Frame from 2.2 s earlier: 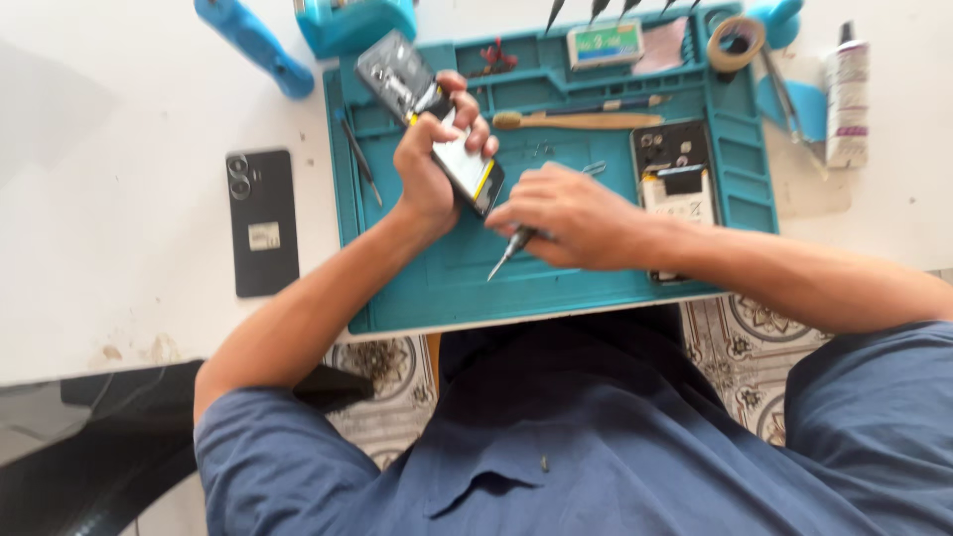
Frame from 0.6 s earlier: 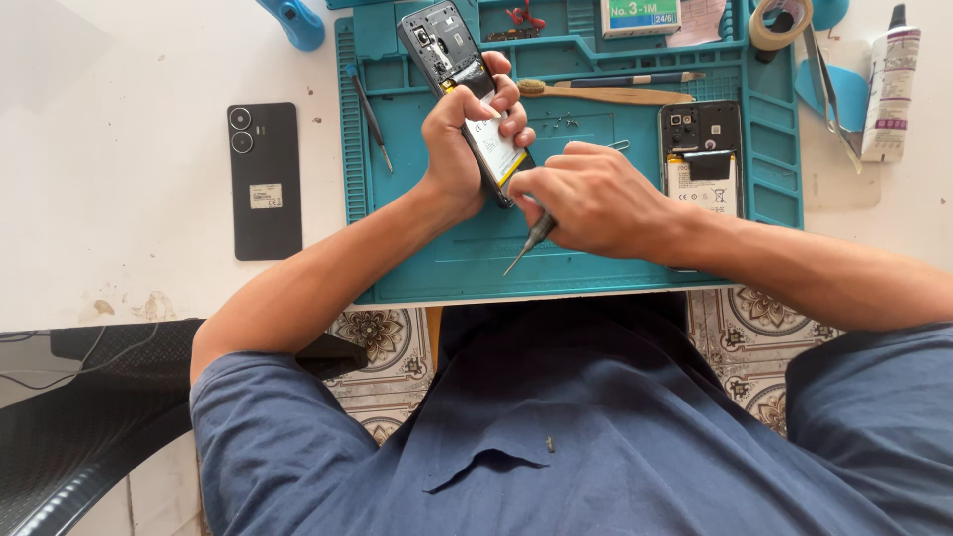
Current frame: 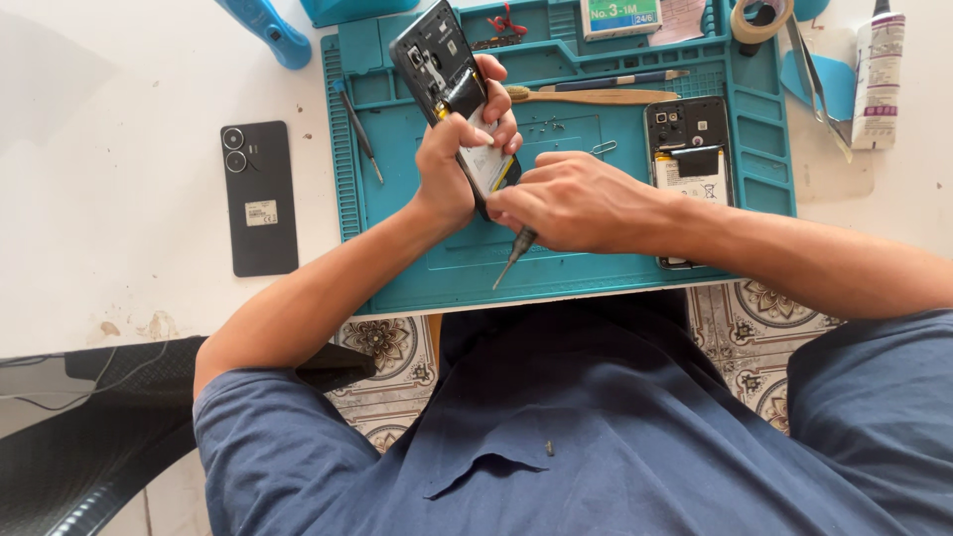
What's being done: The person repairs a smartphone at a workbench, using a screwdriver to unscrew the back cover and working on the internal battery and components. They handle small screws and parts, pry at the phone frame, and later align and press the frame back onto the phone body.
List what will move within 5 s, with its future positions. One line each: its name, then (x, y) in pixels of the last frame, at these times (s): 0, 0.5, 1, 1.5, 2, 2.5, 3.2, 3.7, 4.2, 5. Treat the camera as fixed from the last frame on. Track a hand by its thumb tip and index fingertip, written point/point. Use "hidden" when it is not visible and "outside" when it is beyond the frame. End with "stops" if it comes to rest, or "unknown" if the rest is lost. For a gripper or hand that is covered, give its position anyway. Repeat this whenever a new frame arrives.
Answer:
opened smartphone with exposed battery: (456, 110) (418, 89) (405, 97) (396, 89) (393, 78) (391, 74) (381, 65) (377, 56) (374, 54) (404, 79)
dark grey precision screwdriver: (526, 238) (524, 167) (513, 186) (505, 183) (505, 172) (502, 172) (495, 162) (491, 156) (502, 140) (477, 182)
left hand: (473, 137)/(496, 77) (450, 132)/(455, 44) (432, 130)/(447, 58) (424, 126)/(437, 54) (420, 118)/(431, 38) (417, 112)/(428, 33) (408, 105)/(419, 26) (406, 95)/(414, 22) (397, 88)/(412, 9) (416, 92)/(439, 37)
right hand: (515, 230)/(506, 213) (516, 186)/(522, 140) (502, 203)/(498, 179) (494, 201)/(491, 176) (491, 191)/(486, 165) (491, 192)/(484, 163) (475, 178)/(480, 152) (480, 177)/(478, 137) (487, 157)/(498, 130) (481, 195)/(459, 172)

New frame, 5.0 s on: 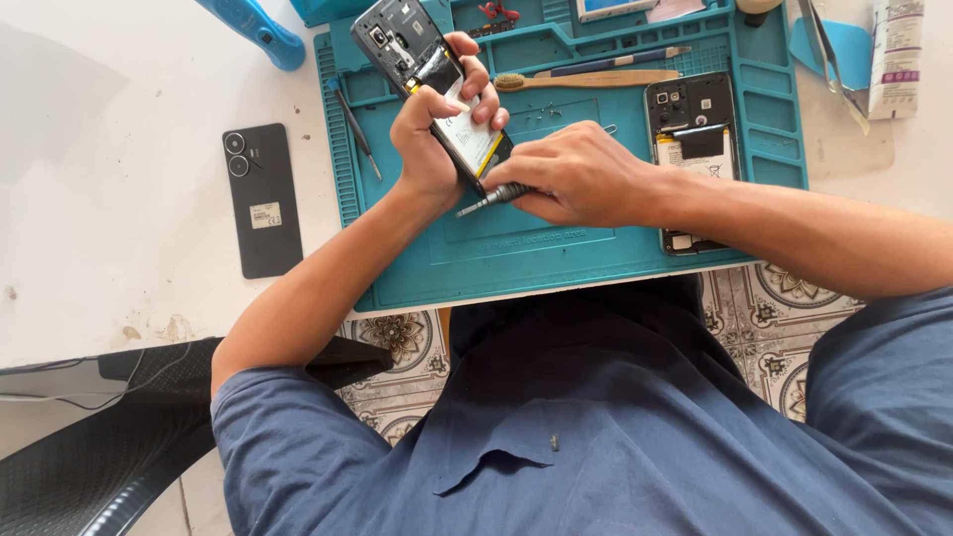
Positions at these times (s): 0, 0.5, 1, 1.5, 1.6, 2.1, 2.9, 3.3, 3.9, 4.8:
opened smartphone with exposed battery: (435, 92) (438, 92) (443, 89) (437, 90) (437, 90) (438, 89) (424, 87) (409, 83) (423, 96) (428, 101)
dark grey precision screwdriver: (511, 191) (508, 211) (501, 217) (499, 217) (499, 218) (501, 213) (526, 141) (562, 111) (538, 158) (531, 175)
left hand: (447, 105)/(467, 46) (450, 111)/(473, 51) (456, 124)/(482, 54) (449, 106)/(471, 50) (449, 107)/(471, 50) (450, 101)/(472, 48) (436, 99)/(456, 41) (420, 92)/(439, 34) (431, 107)/(464, 44) (438, 112)/(470, 47)
right hand: (516, 203)/(494, 182) (508, 226)/(497, 193) (504, 209)/(506, 195) (501, 197)/(517, 195) (502, 197)/(515, 194) (502, 199)/(511, 192) (546, 157)/(533, 126) (573, 123)/(557, 100) (538, 178)/(523, 149) (528, 198)/(516, 167)

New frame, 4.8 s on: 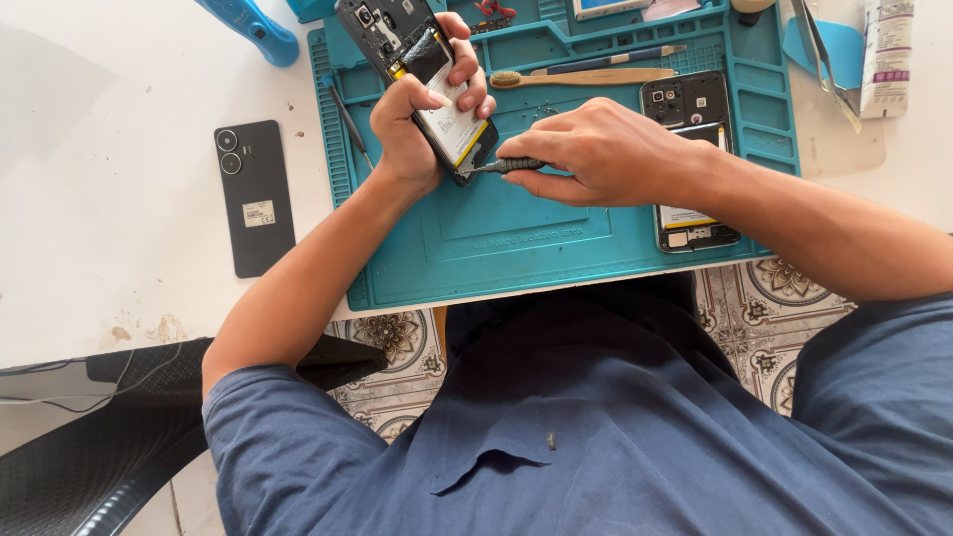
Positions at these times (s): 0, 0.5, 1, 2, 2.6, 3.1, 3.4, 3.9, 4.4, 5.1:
opened smartphone with exposed battery: (418, 89) (426, 93) (428, 93) (428, 105) (447, 116) (429, 109) (428, 108) (464, 85) (473, 87) (491, 191)
dark grey precision screwdriver: (523, 164) (528, 172) (523, 183) (528, 182) (533, 205) (536, 200) (541, 184) (623, 48) outside (592, 30)
left hand: (429, 101)/(461, 36) (445, 110)/(468, 39) (445, 113)/(471, 39) (446, 122)/(471, 51) (470, 158)/(492, 75) (449, 125)/(469, 62) (449, 116)/(464, 60) (506, 118)/(482, 46) (481, 132)/(476, 58) (465, 201)/(493, 160)
right hand: (520, 187)/(507, 156) (508, 193)/(530, 171) (516, 199)/(526, 179) (514, 205)/(535, 175) (525, 223)/(540, 188) (522, 216)/(520, 190) (520, 184)/(543, 161) (627, 45)/outside (607, 10)/(628, 0) (590, 43)/outside

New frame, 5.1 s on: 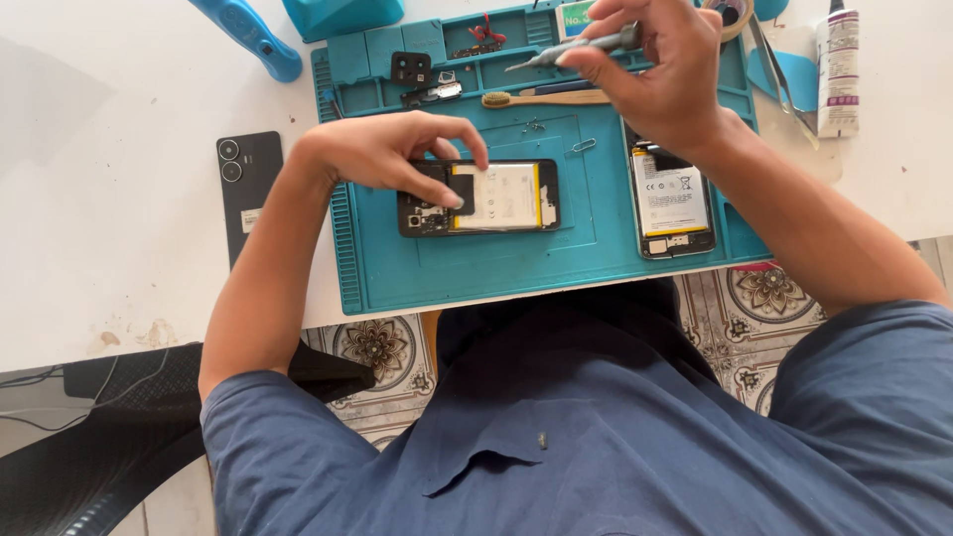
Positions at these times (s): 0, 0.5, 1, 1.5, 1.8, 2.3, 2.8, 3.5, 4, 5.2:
opened smartphone with exposed battery: (479, 198) (490, 208) (492, 214) (488, 215) (487, 212) (485, 216) (484, 224) (480, 229) (479, 230) (479, 238)
dark grey precision screwdriver: (573, 49) (554, 163) (581, 183) (577, 188) (578, 185) (561, 208) (544, 211) (551, 204) (554, 199) (545, 246)
left hand: (455, 207)/(482, 170) (483, 211)/(472, 170) (537, 257)/(552, 164) (523, 245)/(543, 170) (522, 245)/(541, 171) (527, 246)/(542, 175) (547, 258)/(548, 198) (545, 266)/(544, 232) (541, 261)/(539, 241) (534, 272)/(556, 247)
right hand: (572, 60)/(604, 18) (564, 181)/(602, 121) (574, 200)/(571, 159) (571, 200)/(559, 163) (570, 201)/(555, 161) (549, 243)/(563, 207) (522, 243)/(561, 209) (528, 236)/(547, 207) (528, 235)/(549, 208) (548, 269)/(529, 255)

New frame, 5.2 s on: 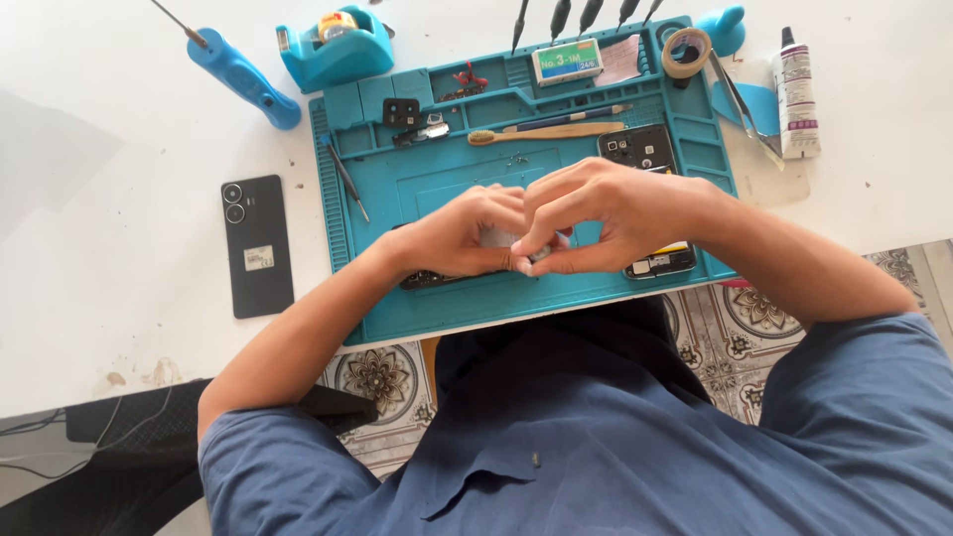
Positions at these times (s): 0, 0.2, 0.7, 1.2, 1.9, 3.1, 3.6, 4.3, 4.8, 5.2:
dark grey precision screwdriver: (539, 252) (538, 244) (538, 261) (538, 253) (538, 238) (540, 244) (543, 251) (544, 251) (587, 224) (622, 190)
left hand: (531, 279)/(550, 254) (532, 289)/(547, 242) (507, 306)/(512, 262) (530, 280)/(539, 251) (526, 272)/(541, 241) (522, 297)/(546, 236) (519, 300)/(524, 241) (519, 299)/(544, 243) (532, 269)/(557, 228) (525, 183)/(535, 169)
right hand: (543, 273)/(524, 260) (537, 270)/(556, 242) (533, 289)/(544, 266) (527, 279)/(535, 259) (532, 266)/(530, 231) (535, 257)/(544, 244) (537, 260)/(550, 254) (537, 266)/(553, 257) (609, 213)/(624, 194) (649, 186)/(654, 167)

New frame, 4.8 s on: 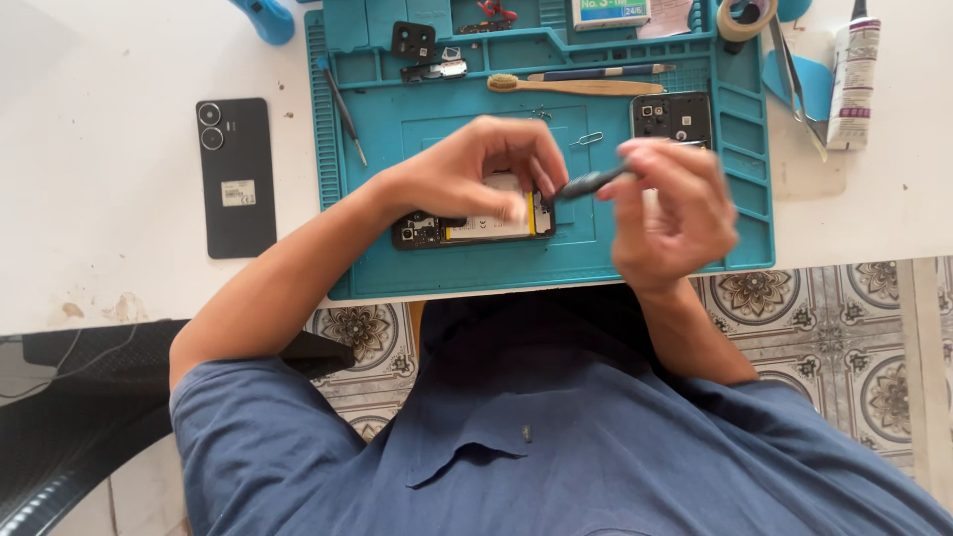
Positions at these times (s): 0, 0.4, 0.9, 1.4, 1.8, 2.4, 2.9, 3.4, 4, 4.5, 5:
dark grey precision screwdriver: (593, 182) (635, 149) (603, 149) (600, 153) (584, 187) (567, 191) (572, 187) (569, 187) (568, 186) (567, 188) (552, 193)
left hand: (527, 224)/(559, 183) (530, 129)/(542, 115) (547, 170)/(547, 142) (547, 169)/(541, 156) (530, 134)/(525, 126) (530, 141)/(525, 131) (543, 210)/(557, 190) (541, 212)/(552, 190) (540, 209)/(548, 186) (542, 214)/(541, 191) (549, 222)/(550, 187)
right hand: (618, 172)/(638, 154) (665, 148)/(674, 127) (650, 162)/(659, 141) (645, 165)/(656, 150) (619, 187)/(623, 172) (599, 191)/(601, 178) (602, 188)/(604, 175) (598, 190)/(600, 174) (595, 186)/(598, 173) (594, 188)/(598, 174) (561, 194)/(558, 181)

